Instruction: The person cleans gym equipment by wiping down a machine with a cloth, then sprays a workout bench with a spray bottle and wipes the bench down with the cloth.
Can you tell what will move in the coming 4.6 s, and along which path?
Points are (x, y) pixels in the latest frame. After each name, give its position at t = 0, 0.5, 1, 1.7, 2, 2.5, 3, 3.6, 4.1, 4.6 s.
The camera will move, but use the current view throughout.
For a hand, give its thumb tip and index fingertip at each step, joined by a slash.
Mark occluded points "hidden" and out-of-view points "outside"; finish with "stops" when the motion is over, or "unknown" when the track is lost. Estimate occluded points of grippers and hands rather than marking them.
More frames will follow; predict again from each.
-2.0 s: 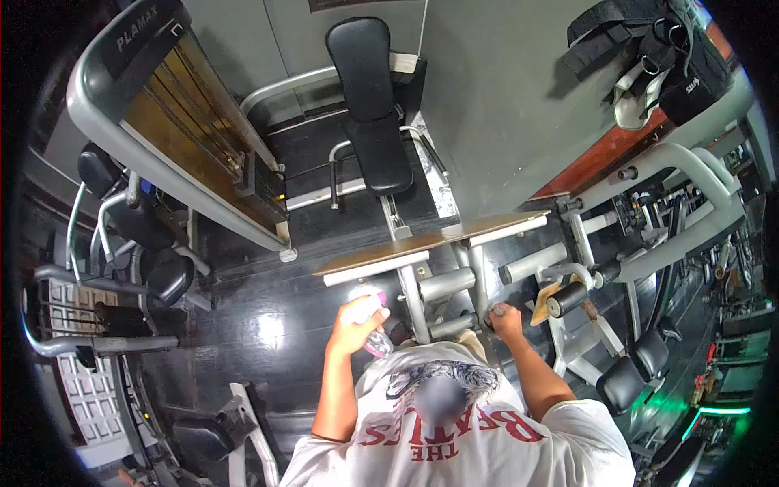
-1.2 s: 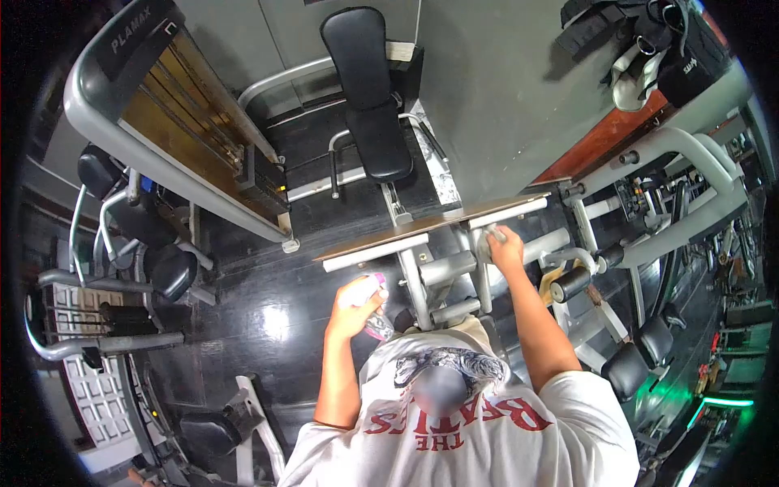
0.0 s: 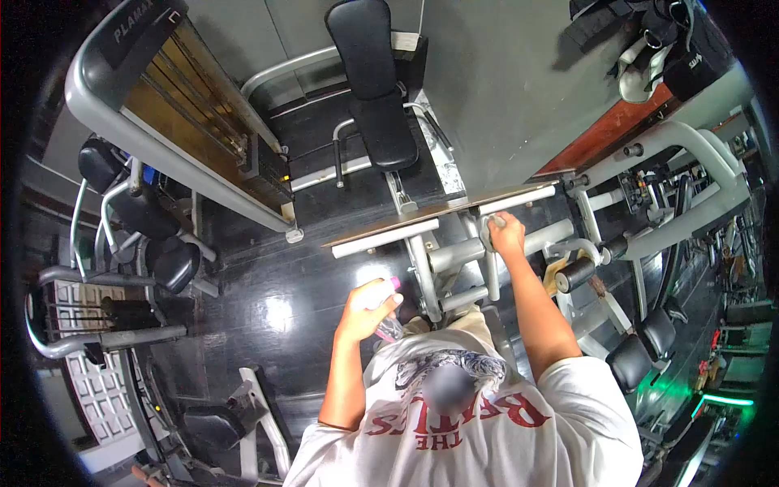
clear spray bottle with pink nozzle: (385, 313) (385, 312) (391, 311) (382, 316) (380, 315) (374, 324) (391, 313) (422, 310) (478, 315) (513, 306)
small gray cloth: (489, 228) (492, 228) (492, 223) (493, 237) (508, 251) (490, 233) (494, 232) stops
left hand: (400, 299)/(395, 297) (401, 298)/(395, 298) (408, 298)/(401, 298) (397, 301)/(392, 300) (395, 300)/(390, 300) (387, 309)/(381, 309) (406, 298)/(400, 298) (434, 296)/(427, 295) (485, 302)/(478, 302) (517, 291)/(511, 289)
right hand: (492, 220)/(499, 217) (491, 231)/(495, 227) (491, 224)/(496, 220) (494, 240)/(499, 235) (500, 255)/(507, 249) (491, 239)/(494, 234) (492, 236)/(498, 230) (492, 220)/(499, 214) (497, 223)/(496, 216) (494, 220)/(491, 214)

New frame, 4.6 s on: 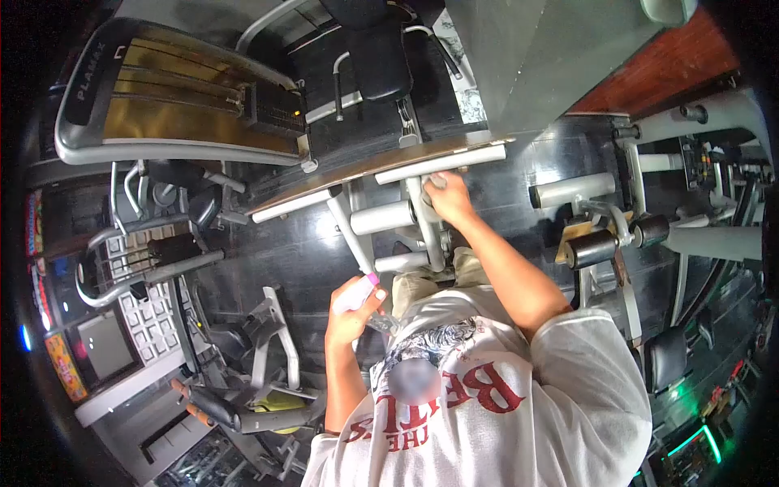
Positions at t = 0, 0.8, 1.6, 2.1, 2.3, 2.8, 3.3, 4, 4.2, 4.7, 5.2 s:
clear spray bottle with pink nozzle: (370, 309) (376, 302) (360, 312) (368, 311) (364, 310) (360, 296) (360, 286) (369, 290) (368, 295) (363, 303) (355, 311)
small gray cloth: (432, 191) (440, 206) (425, 193) (433, 184) (430, 188) (438, 205) (433, 189) (433, 200) (433, 192) (438, 210) (436, 212)
left hand: (383, 293)/(380, 287) (388, 284)/(384, 281) (368, 295)/(363, 295) (377, 295)/(373, 294) (372, 294)/(368, 290) (366, 279)/(364, 277) (368, 270)/(367, 268) (374, 272)/(374, 268) (373, 276)/(372, 278) (369, 285)/(368, 284) (360, 294)/(359, 294)
right hand: (425, 183)/(430, 174) (432, 199)/(437, 191) (419, 183)/(424, 178) (424, 175)/(431, 171) (424, 183)/(429, 177) (430, 199)/(434, 192) (425, 180)/(432, 174) (427, 194)/(432, 186) (427, 188)/(433, 179) (431, 204)/(435, 194) (431, 206)/(437, 195)

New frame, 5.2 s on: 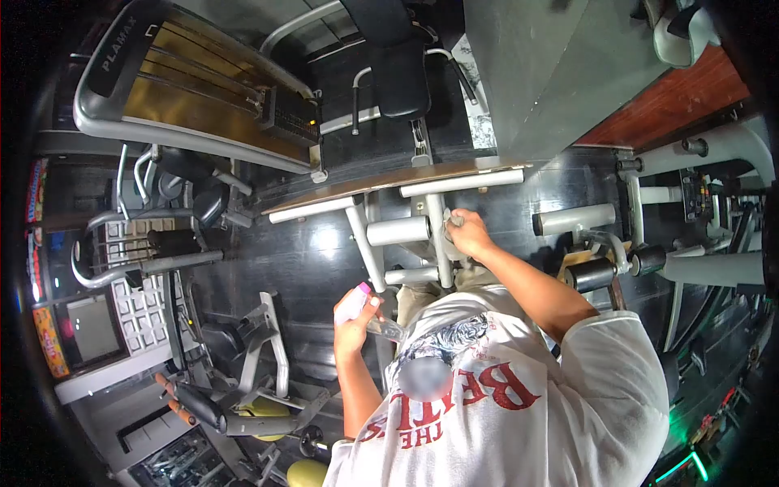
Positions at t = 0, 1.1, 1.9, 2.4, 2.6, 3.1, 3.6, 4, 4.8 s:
clear spray bottle with pink nozzle: (371, 317) (361, 329) (360, 328) (360, 324) (362, 321) (366, 311) (369, 302) (374, 298) (379, 302)
small gray cloth: (452, 229) (451, 219) (449, 215) (451, 230) (450, 205) (450, 217) (452, 225) (454, 230) (453, 218)
left hand: (378, 300)/(376, 300) (369, 312)/(367, 310) (369, 312)/(367, 307) (367, 308)/(365, 303) (370, 304)/(368, 302) (376, 294)/(374, 291) (379, 286)/(376, 283) (385, 284)/(385, 275) (388, 285)/(386, 282)
right hand: (447, 223)/(453, 213) (447, 214)/(453, 207) (445, 207)/(451, 200) (447, 220)/(452, 210) (445, 195)/(457, 190) (445, 210)/(449, 201) (447, 222)/(449, 212) (448, 225)/(449, 215) (447, 215)/(449, 208)

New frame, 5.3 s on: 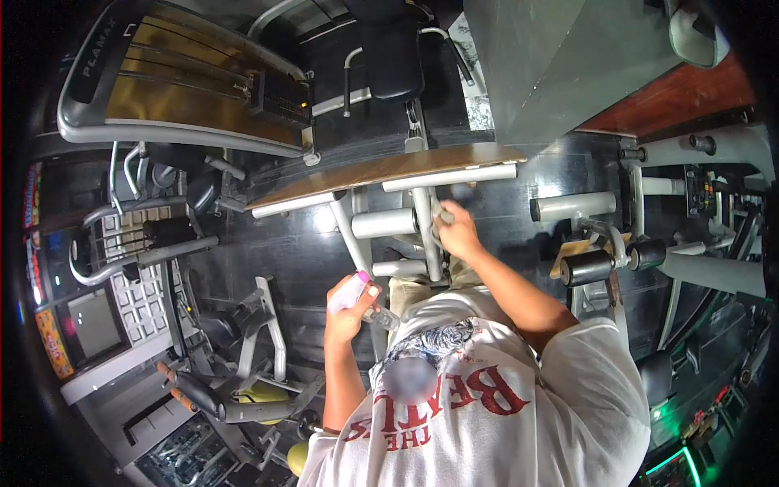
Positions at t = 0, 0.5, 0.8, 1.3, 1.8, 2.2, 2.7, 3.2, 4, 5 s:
clear spray bottle with pink nozzle: (365, 306) (355, 311) (355, 312) (348, 318) (349, 335) (340, 337) (334, 335) (330, 326) (325, 321) (332, 341)
small gray cloth: (441, 219) (439, 224) (437, 199) (421, 213) (421, 250) (420, 251) (421, 273) (418, 238) (390, 245) (422, 244)
left hand: (375, 290)/(372, 287) (365, 295)/(363, 292) (364, 297)/(362, 293) (356, 303)/(353, 299) (354, 320)/(352, 316) (345, 323)/(342, 319) (338, 322)/(337, 319) (335, 313)/(335, 309) (328, 309)/(326, 304) (334, 327)/(332, 323)
right hand: (434, 214)/(437, 202) (434, 222)/(437, 210) (430, 198)/(435, 188) (429, 226)/(418, 214) (436, 259)/(423, 255) (435, 263)/(423, 256) (437, 277)/(424, 272) (421, 265)/(416, 253) (399, 269)/(393, 262) (411, 269)/(416, 265)

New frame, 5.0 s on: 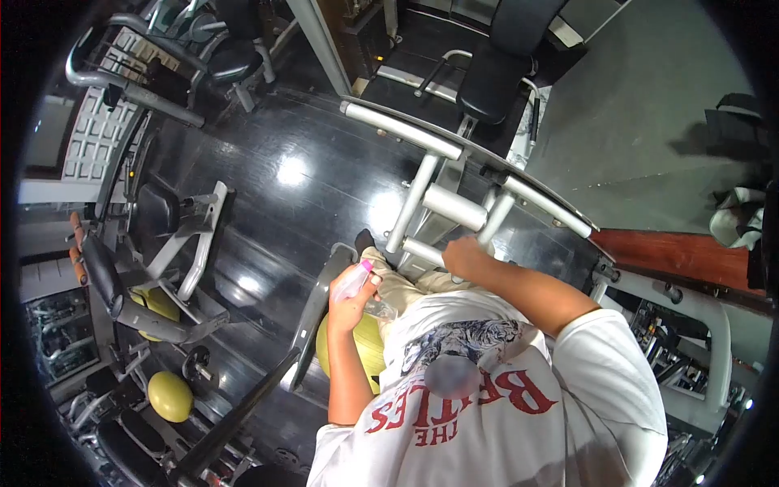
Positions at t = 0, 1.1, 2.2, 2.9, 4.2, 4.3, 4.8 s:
clear spray bottle with pink nozzle: (364, 293) (350, 287) (366, 263) (375, 264) (382, 247) (380, 249) (367, 260)
small gray cloth: (475, 245) (455, 231) (449, 214) (460, 213) (453, 215) (463, 223) (457, 230)
left hand: (378, 279)/(374, 273) (362, 271)/(358, 265) (384, 250)/(379, 245) (393, 248)/(387, 243) (400, 233)/(394, 229) (398, 236)/(392, 232) (383, 243)/(377, 241)
right hand: (453, 262)/(455, 260) (443, 252)/(442, 249) (471, 222)/(455, 208) (466, 205)/(461, 199) (454, 207)/(452, 200) (472, 223)/(467, 215) (472, 234)/(461, 228)

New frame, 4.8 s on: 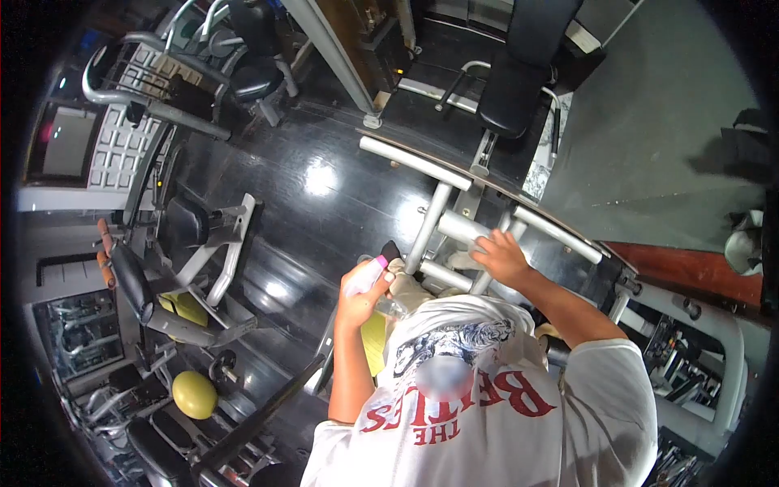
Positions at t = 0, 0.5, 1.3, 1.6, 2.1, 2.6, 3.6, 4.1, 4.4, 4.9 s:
clear spray bottle with pink nozzle: (379, 291) (381, 310) (351, 303) (328, 265) (318, 229) (336, 217) (344, 223) (344, 220) (345, 224) (331, 224)
small gray cloth: (469, 256) (454, 231) (448, 231) (448, 228) (450, 234) (448, 230) (475, 250) (482, 257) (489, 246) (464, 242)
left hand: (393, 276)/(388, 273) (398, 295)/(392, 292) (370, 292)/(365, 289) (347, 254)/(341, 253) (336, 219)/(332, 217) (356, 211)/(353, 207) (366, 219)/(362, 214) (364, 216)/(363, 210) (367, 221)/(365, 215) (350, 219)/(346, 216)
right hand: (484, 260)/(473, 254) (455, 214)/(460, 197) (447, 207)/(449, 207) (445, 224)/(457, 211) (456, 204)/(458, 206) (455, 211)/(459, 209) (472, 254)/(482, 244) (482, 258)/(491, 252) (494, 242)/(501, 238) (461, 248)/(470, 234)

